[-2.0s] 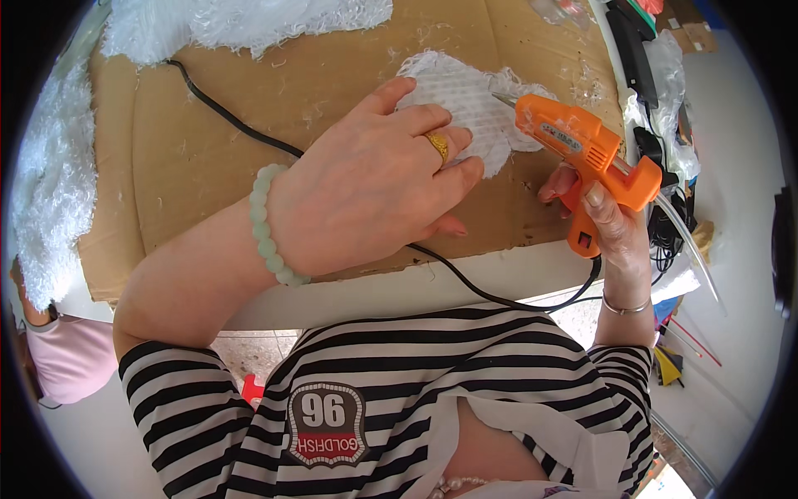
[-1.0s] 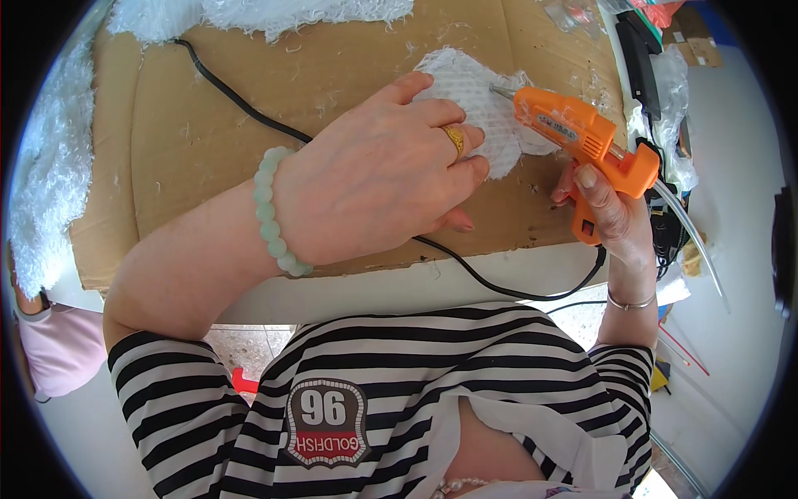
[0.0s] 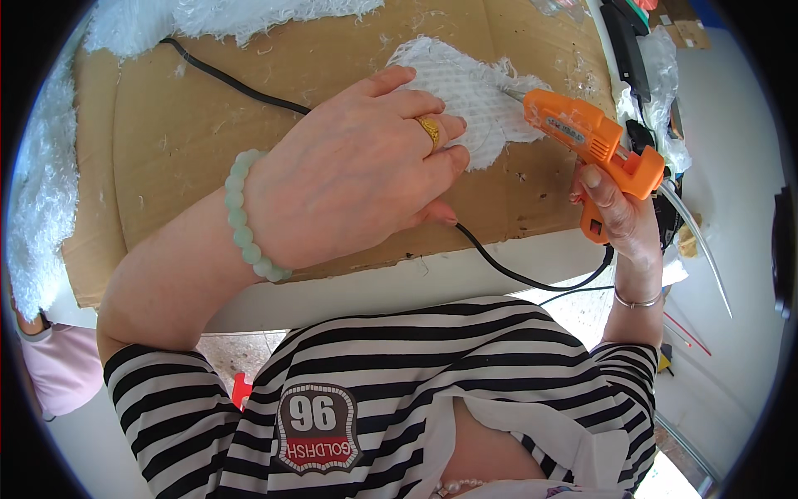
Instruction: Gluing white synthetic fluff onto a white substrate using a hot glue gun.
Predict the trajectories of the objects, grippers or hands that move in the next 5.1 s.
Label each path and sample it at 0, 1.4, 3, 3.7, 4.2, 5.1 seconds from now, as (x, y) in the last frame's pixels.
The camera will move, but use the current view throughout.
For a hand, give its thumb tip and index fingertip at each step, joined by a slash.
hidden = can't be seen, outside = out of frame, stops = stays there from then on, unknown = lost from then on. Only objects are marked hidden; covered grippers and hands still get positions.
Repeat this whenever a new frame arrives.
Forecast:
orange hot glue gun: (592, 140) (638, 148) (586, 93) (584, 94) (589, 95) (599, 98)
white fabric substrate piece: (466, 97) (482, 105) (451, 105) (467, 114) (457, 108) (498, 108)
left hand: (419, 213)/(451, 158) (435, 206)/(457, 155) (426, 59)/(421, 50) (454, 101)/(460, 79) (416, 85)/(450, 50) (471, 154)/(538, 116)
right hand: (590, 169)/(573, 168) (639, 175)/(607, 171) (597, 91)/(549, 75) (594, 91)/(540, 71) (599, 92)/(555, 81) (607, 78)/(573, 80)

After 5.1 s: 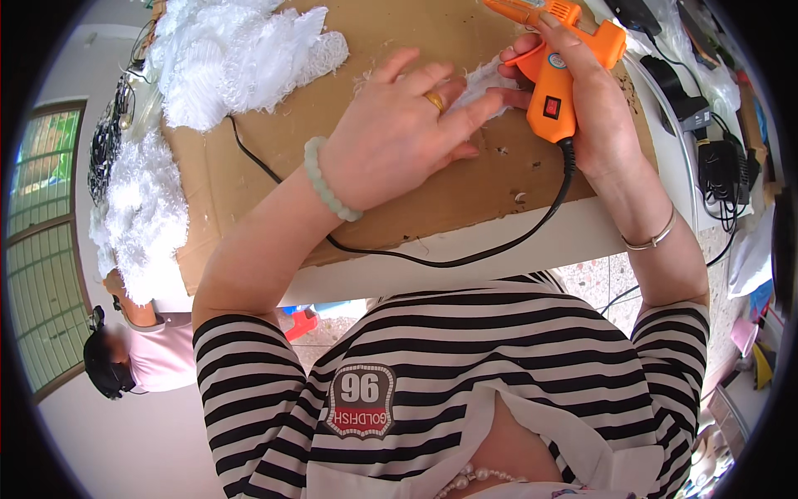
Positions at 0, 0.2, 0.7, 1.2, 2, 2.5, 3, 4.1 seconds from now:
orange hot glue gun: (556, 40) (564, 39) (573, 37) (552, 39) (563, 23) (480, 87) (453, 67) (442, 78)
white fabric substrate piece: (474, 95) (469, 107) (482, 94) (431, 104) stops
left hand: (464, 144)/(498, 87) (464, 127)/(479, 80) (479, 120)/(465, 88) (350, 83)/(347, 73) (325, 60)/(333, 48) (337, 87)/(343, 75) (346, 88)/(349, 90) (352, 91)/(355, 90)
right hand: (549, 16)/(520, 37) (554, 9)/(526, 30) (552, 5)/(526, 18) (532, 6)/(510, 14) (558, 8)/(523, 24) (486, 108)/(482, 123) (443, 84)/(450, 88) (433, 95)/(462, 108)

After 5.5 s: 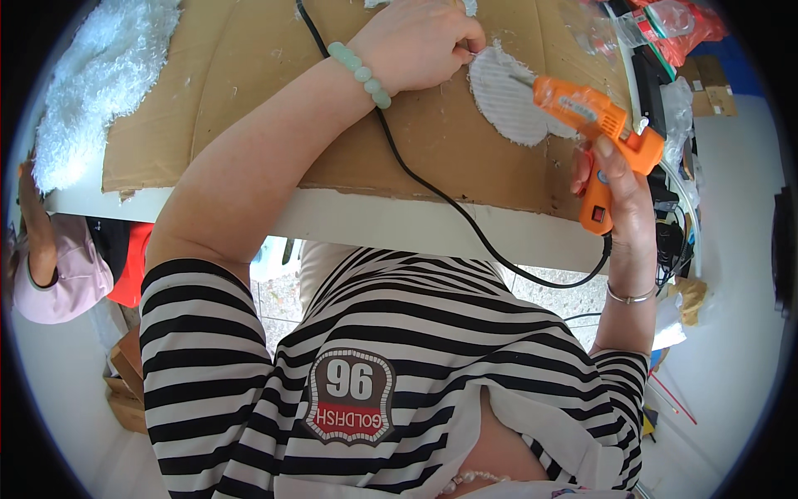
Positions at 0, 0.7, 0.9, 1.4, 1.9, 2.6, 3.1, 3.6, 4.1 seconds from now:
orange hot glue gun: (598, 125) (613, 116) (612, 117) (611, 129) (578, 135) (581, 148) (588, 159) (595, 163) (619, 173)
left hand: (468, 47)/(472, 43) (483, 70)/(496, 46) (482, 73)/(500, 50) (464, 39)/(467, 31) (474, 81)/(481, 71) (492, 74)/(489, 65) (486, 74)/(485, 69) (491, 102)/(487, 74) (498, 44)/(473, 49)
right hand: (595, 140)/(575, 149) (627, 124)/(588, 130) (624, 120)/(588, 129) (622, 133)/(583, 151) (576, 143)/(547, 149) (574, 161)/(562, 173) (585, 169)/(571, 182) (594, 176)/(578, 185) (623, 188)/(601, 200)

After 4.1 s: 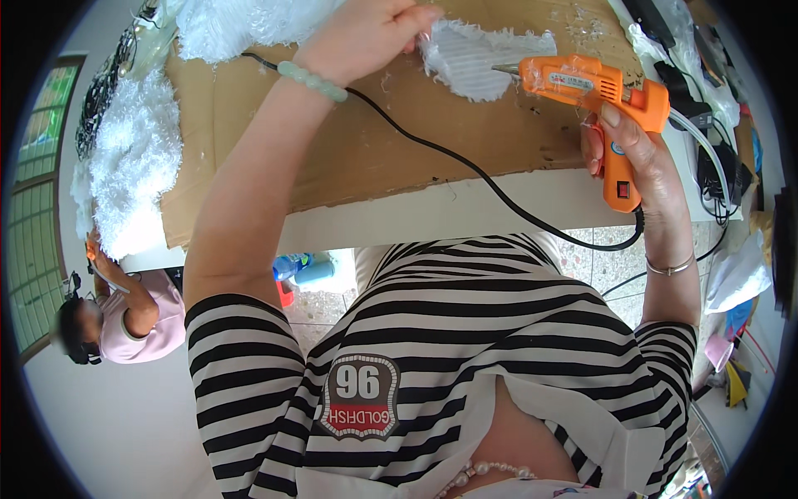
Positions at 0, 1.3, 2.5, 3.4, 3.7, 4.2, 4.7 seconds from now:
orange hot glue gun: (598, 92) (546, 62) (563, 75) (574, 79) (592, 77) (584, 74) (583, 72)
left hand: (420, 20)/(405, 35) (377, 27)/(374, 27) (449, 50)/(449, 52) (459, 59)/(454, 48) (466, 60)/(446, 46) (470, 74)/(448, 59) (466, 64)/(450, 59)
right hand: (604, 108)/(595, 133) (536, 76)/(517, 83) (558, 98)/(546, 98) (566, 99)/(564, 101) (583, 99)/(580, 100) (579, 91)/(577, 105) (573, 91)/(575, 101)

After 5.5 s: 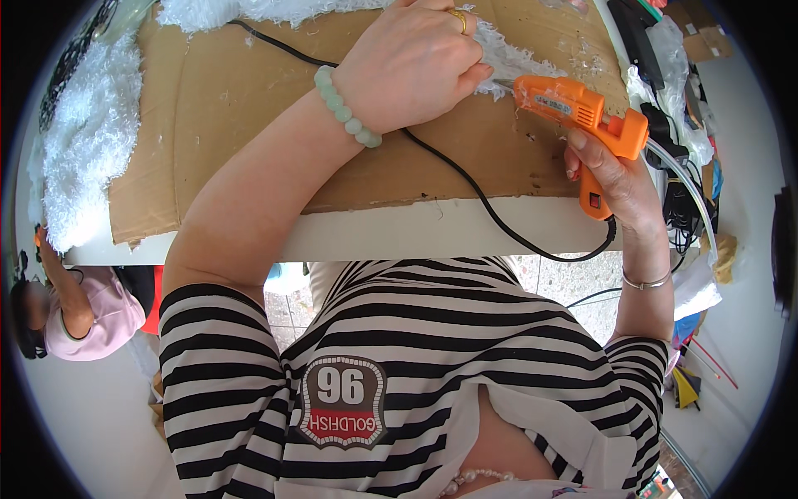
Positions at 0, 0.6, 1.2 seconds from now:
right hand: (576, 129)/(569, 140) (578, 138)/(567, 137) (559, 148)/(558, 147)

